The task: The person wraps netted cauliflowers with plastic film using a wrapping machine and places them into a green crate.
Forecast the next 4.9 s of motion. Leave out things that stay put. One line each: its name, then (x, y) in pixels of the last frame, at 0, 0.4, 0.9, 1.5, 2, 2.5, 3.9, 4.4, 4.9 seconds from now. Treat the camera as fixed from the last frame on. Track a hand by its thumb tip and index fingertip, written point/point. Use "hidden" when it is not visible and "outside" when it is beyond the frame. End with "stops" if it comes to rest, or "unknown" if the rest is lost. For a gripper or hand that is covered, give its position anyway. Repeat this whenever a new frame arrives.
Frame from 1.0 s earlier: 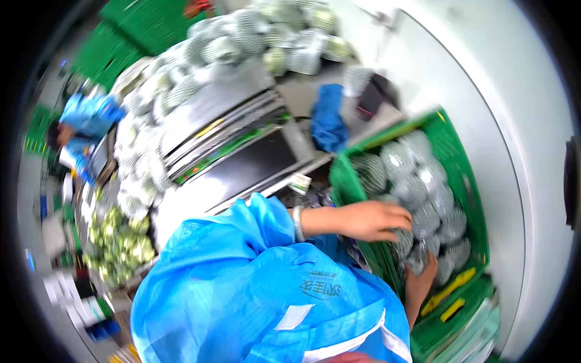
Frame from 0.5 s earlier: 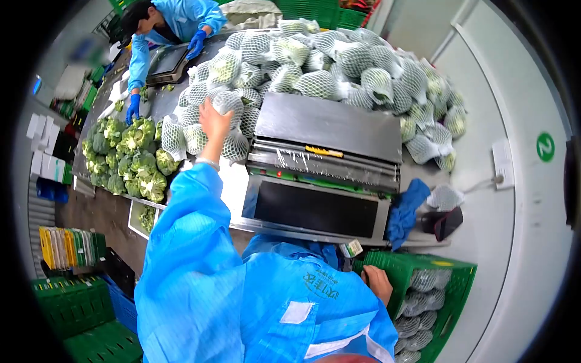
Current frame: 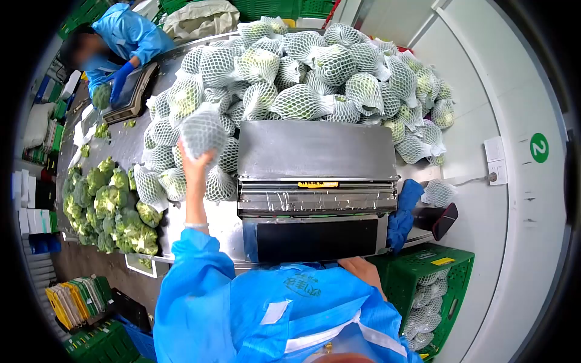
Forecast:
cauliflower in white foam net: (202, 134) (342, 153) (334, 156) (334, 156) (335, 158) (340, 238) (324, 325) (369, 346) outside
film-wrapped netted cauliflower: hidden hidden hidden hidden hidden hidden hidden outside (404, 358)
sheet of clear plastic film: hidden hidden hidden (352, 203) (333, 163) (341, 237) (324, 315) (366, 342) outside
left hand: (213, 152)/(189, 134) (336, 174)/(344, 142) (275, 173)/(267, 161) (261, 179)/(264, 189) (324, 171)/(318, 137) (322, 217)/(326, 229) (350, 280)/(343, 284) (380, 314)/(378, 317) (426, 360)/(417, 358)
right hand: (343, 271)/(341, 263) (351, 186)/(366, 155) (387, 194)/(396, 173) (428, 192)/(424, 197) (358, 154)/(355, 148) (364, 245)/(365, 247) (341, 307)/(332, 302) (380, 358)/(384, 340) outside

